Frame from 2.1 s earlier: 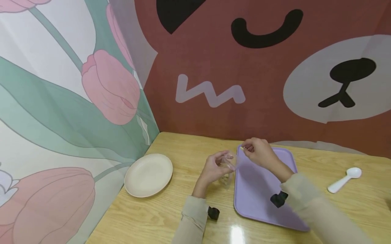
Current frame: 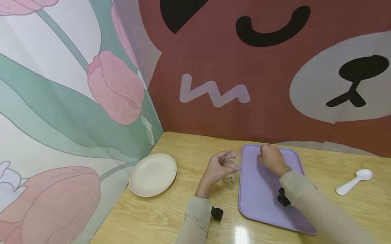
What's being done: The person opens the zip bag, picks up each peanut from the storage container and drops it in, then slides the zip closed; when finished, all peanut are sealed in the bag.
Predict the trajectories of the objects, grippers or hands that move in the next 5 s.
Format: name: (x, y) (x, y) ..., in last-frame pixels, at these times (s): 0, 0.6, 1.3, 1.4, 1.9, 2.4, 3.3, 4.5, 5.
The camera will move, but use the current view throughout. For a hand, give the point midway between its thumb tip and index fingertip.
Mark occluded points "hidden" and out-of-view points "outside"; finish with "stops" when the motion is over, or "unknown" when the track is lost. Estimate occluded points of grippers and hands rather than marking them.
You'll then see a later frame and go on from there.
peanut: hidden hidden (246, 150) (243, 151) (234, 157) (235, 159) hidden hidden hidden
peanut: hidden hidden hidden hidden (267, 156) (267, 156) hidden hidden (239, 150)
right hand: (265, 157) (268, 157) (248, 151) (245, 153) (236, 158) (236, 160) (265, 147) (261, 148) (244, 154)

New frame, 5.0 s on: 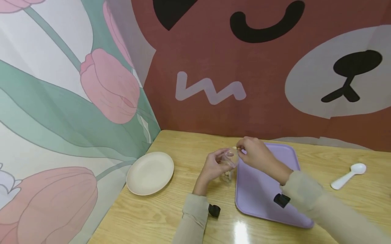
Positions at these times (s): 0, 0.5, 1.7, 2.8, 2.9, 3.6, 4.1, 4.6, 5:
clear zip bag: (227, 168) (227, 168) (241, 159) (250, 171) (251, 170) (250, 170) (251, 168) (249, 168) (250, 171)
left hand: (233, 157) (234, 157) (232, 145) (247, 155) stops
right hand: (240, 151) (235, 156) (257, 152) (251, 159) (252, 160) (253, 157) stops

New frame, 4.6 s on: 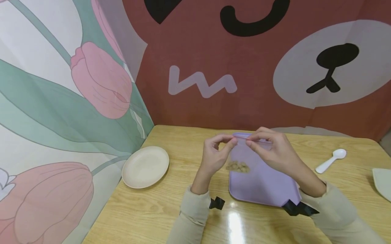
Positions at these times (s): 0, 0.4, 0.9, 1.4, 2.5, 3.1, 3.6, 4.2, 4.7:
clear zip bag: (241, 157) (242, 159) (243, 156) (245, 155) (247, 155) (246, 161) (246, 157) (240, 159) (211, 171)
left hand: (239, 141) (240, 143) (238, 142) (240, 142) (238, 140) (245, 145) (239, 141) (229, 145) (201, 155)
right hand: (248, 143) (247, 145) (249, 145) (255, 147) (266, 145) (248, 147) (263, 149) (258, 153) (224, 160)

